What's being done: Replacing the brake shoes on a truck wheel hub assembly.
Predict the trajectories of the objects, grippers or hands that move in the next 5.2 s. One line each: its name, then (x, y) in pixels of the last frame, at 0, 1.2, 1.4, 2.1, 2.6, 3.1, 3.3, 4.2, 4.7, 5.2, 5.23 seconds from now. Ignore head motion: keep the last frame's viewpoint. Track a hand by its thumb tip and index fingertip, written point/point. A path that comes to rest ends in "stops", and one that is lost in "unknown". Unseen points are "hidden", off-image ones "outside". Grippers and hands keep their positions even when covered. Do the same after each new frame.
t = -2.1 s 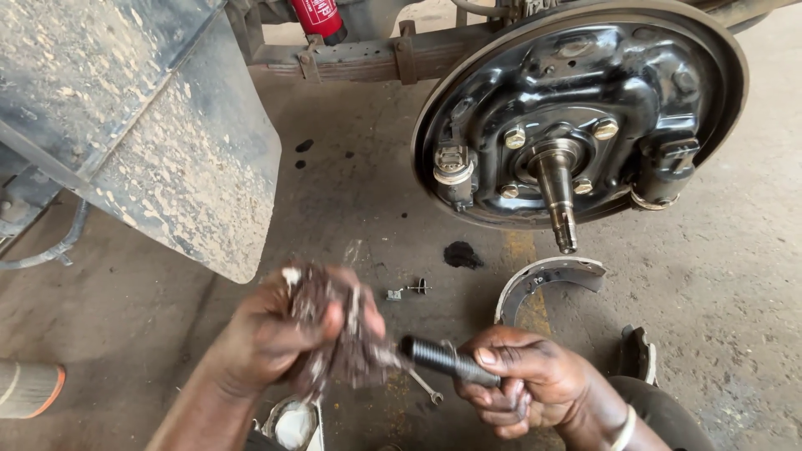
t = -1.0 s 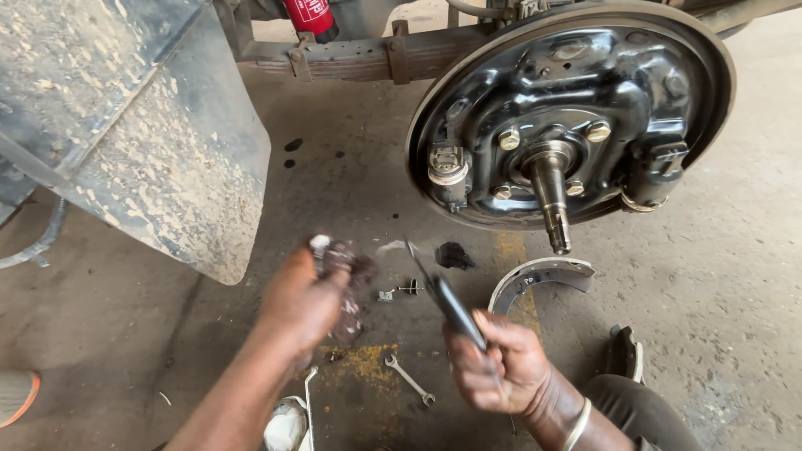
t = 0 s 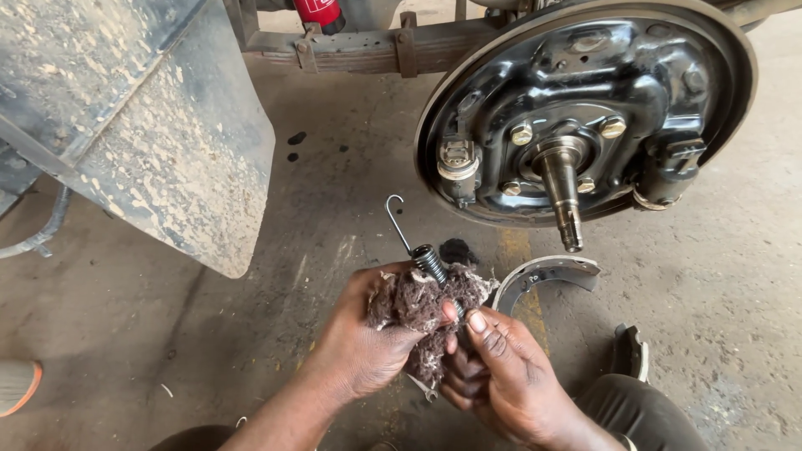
brown and white cleaning rag: (420, 313) (357, 379) (390, 406) (471, 314) (412, 301) (425, 340) (444, 358) (453, 363) (461, 339) (467, 300) (467, 298)
black hooked return spring: (435, 269) (419, 362) (429, 354) (387, 272) (390, 321) hidden hidden (427, 351) (429, 338) (445, 334) (446, 334)
left hand: (444, 315)/(413, 274) (385, 306)/(400, 320) (424, 402)/(398, 410) (396, 293)/(397, 314) (393, 337)/(390, 343) (411, 356)/(395, 362) (398, 375)/(399, 383) (427, 357)/(415, 360) (430, 346)/(426, 345) (419, 352)/(420, 334) (420, 353)/(422, 333)
right hand: (478, 318)/(460, 349) (453, 358)/(452, 375) (447, 368)/(444, 353) (476, 289)/(467, 281) (417, 330)/(441, 305) (419, 339)/(435, 316) (434, 382)/(432, 363) (448, 344)/(448, 325) (449, 344)/(448, 326) (454, 288)/(452, 309) (457, 282)/(452, 301)

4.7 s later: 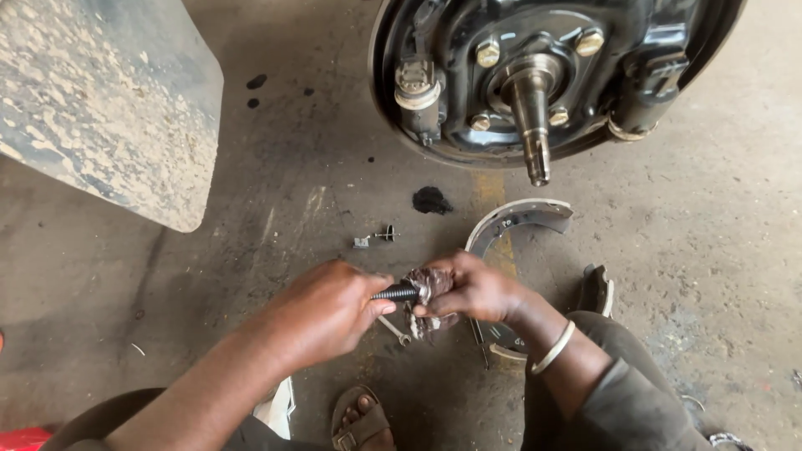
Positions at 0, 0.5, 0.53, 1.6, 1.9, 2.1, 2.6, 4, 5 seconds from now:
brown and white cleaning rag: (430, 294) (437, 254) (437, 252) (430, 244) (443, 246) (437, 238) (471, 223) (396, 271) hidden
black hooked return spring: (393, 294) (412, 290) (413, 290) (400, 268) (401, 271) (389, 268) (365, 301) (415, 193) (449, 236)
curved brake shoe: (597, 293) (597, 293) (597, 293) (597, 293) (597, 293) (597, 293) (597, 293) (597, 293) (567, 350)
left hand: (394, 303)/(392, 302) (383, 310)/(385, 291) (384, 311)/(387, 290) (391, 278)/(386, 306) (396, 281)/(389, 296) (380, 284)/(368, 310) (349, 318)/(328, 320) (397, 207)/(393, 251) (418, 246)/(391, 310)
right hand: (417, 300)/(416, 282) (423, 242)/(421, 264) (427, 235)/(422, 255) (450, 238)/(426, 230) (448, 245)/(443, 241) (448, 242)/(442, 227) (476, 211)/(455, 202) (475, 250)/(474, 246) (516, 391)/(515, 377)

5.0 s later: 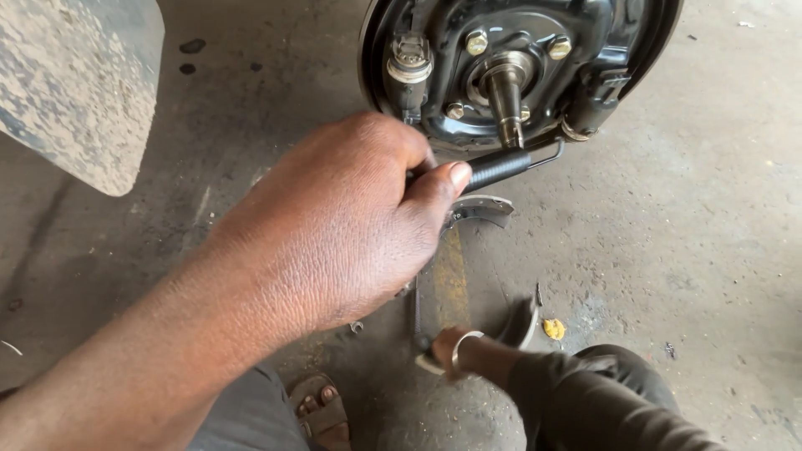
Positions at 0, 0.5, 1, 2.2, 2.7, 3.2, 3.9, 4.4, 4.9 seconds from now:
brown and white cleaning rag: hidden hidden hidden hidden hidden hidden hidden (299, 280) (337, 251)
black hooked return spring: (489, 169) (478, 161) (427, 184) (559, 157) (605, 129) (545, 150) (439, 172) (347, 152) (397, 121)
curved brake shoe: (469, 208) (469, 208) (469, 208) (469, 208) (469, 208) (469, 208) (469, 208) (444, 205) (417, 271)
curved brake shoe: (516, 331) (448, 398) (433, 392) stops
left hand: (452, 180)/(414, 245) (446, 179)/(407, 245) (410, 204)/(375, 267) (286, 218)/(277, 240) (228, 290)/(221, 309) (345, 241)/(324, 285) (406, 206)/(361, 278) (307, 173)/(293, 237) (355, 137)/(343, 199)
right hand: (458, 376)/(457, 364) (416, 416)/(426, 385) (407, 320)/(419, 322) (451, 346)/(454, 319) (424, 332)/(434, 309) (421, 317)/(435, 301) (423, 253)/(440, 251) (410, 227)/(423, 246) (385, 277)/(397, 294)

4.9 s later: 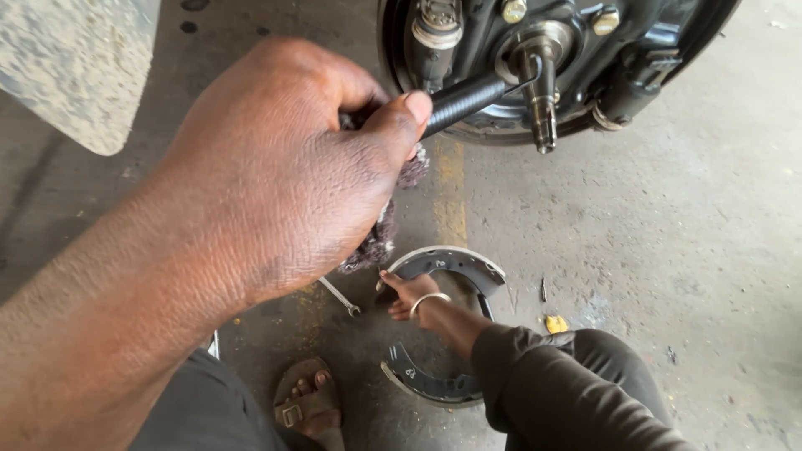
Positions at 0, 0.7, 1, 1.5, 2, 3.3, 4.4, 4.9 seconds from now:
brown and white cleaning rag: (381, 232) (504, 251) (516, 261) (475, 271) (464, 261) hidden (329, 194) (335, 186)
black hooked return spring: (454, 104) (613, 118) (627, 124) (578, 128) (562, 127) (452, 193) (413, 319) (407, 317)
black hooked return spring: (485, 307) (469, 317) (481, 297) (478, 297) hidden (462, 293) stops
left hand: (411, 118)/(388, 181) (576, 116)/(519, 196) (584, 123)/(518, 208) (540, 131)/(490, 203) (537, 127)/(489, 199) (396, 252)/(386, 248) (378, 219)/(356, 229) (385, 213)/(369, 221)
right hand: (393, 265)/(403, 284) (480, 321)/(485, 316) (468, 310)/(484, 307) (473, 306)/(493, 300) (464, 300)/(488, 290) (483, 154)/(456, 165) (389, 300)/(390, 310) (401, 300)/(409, 299)

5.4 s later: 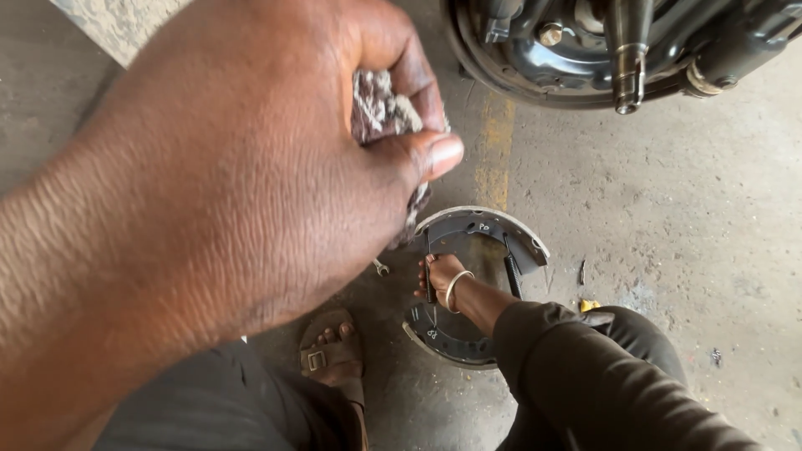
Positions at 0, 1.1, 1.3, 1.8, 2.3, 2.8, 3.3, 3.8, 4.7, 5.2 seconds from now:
brown and white cleaning rag: (382, 113) outside (441, 77) (517, 53) (409, 168) hidden hidden (383, 295) hidden hidden
black hooked return spring: (431, 283) (430, 309) hidden hidden hidden hidden hidden hidden hidden outside
black hooked return spring: (513, 277) hidden hidden hidden hidden hidden hidden hidden hidden outside
curved brake shoe: (481, 223) (514, 218) (552, 252) (556, 237) hidden hidden hidden hidden hidden hidden
curved brake shoe: (460, 352) (484, 361) hidden hidden hidden hidden hidden hidden hidden hidden
left hand: (426, 154)/(405, 153) (556, 44)/(508, 51) (490, 106)/(450, 90) (536, 87)/(506, 58) (457, 124)/(454, 126) unknown
right hand: (429, 257)/(422, 269) (487, 215)/(468, 233) (497, 209)/(476, 218) (498, 211)/(493, 212) (630, 273)/(620, 254) outside unknown

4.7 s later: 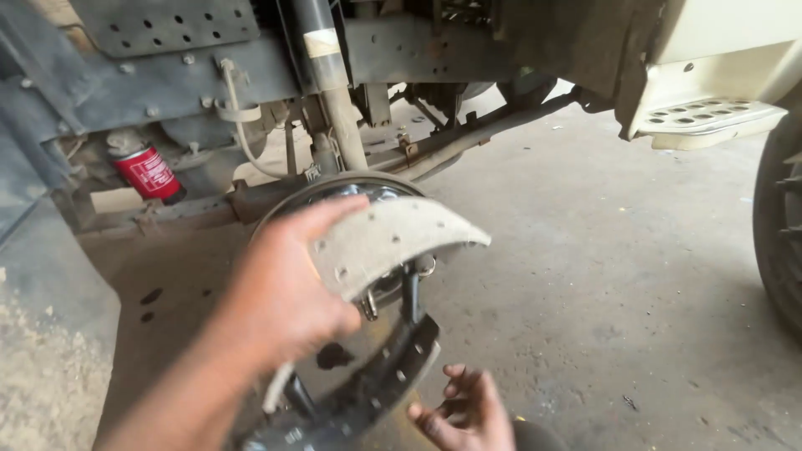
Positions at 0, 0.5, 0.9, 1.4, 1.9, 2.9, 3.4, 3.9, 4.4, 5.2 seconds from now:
black hooked return spring: (297, 395) (307, 345) (300, 318) (304, 306) (311, 291) (323, 285) (328, 290) (342, 301) (343, 305) hidden
black hooked return spring: (411, 296) (420, 252) (402, 270) (407, 260) (413, 258) (419, 259) (420, 260) stops
curved brake shoe: (382, 238) (365, 187) (351, 227) (367, 203) (375, 204) (383, 206) (389, 212) (387, 232) stops
curved brake shoe: (370, 395) (392, 389) (367, 366) (367, 370) (367, 356) (372, 351) (373, 351) (385, 331) (377, 331) (376, 325)
left hand: (354, 316)/(364, 207) (315, 262)/(343, 164) (316, 255)/(369, 218) (340, 226)/(372, 189) (340, 228)/(377, 195) (339, 243)/(378, 196) (345, 252)/(381, 204) (347, 273)/(379, 229) (352, 273)/(385, 237) (349, 275)/(387, 239)
right hand: (415, 397)/(443, 370) (393, 382)/(381, 347) (380, 348)/(372, 352) (383, 347)/(372, 356) (392, 338)/(370, 343) (391, 328)/(370, 340) (388, 330)/(370, 343) (394, 307)/(380, 324) (394, 306)/(380, 329) (388, 301)/(381, 310)

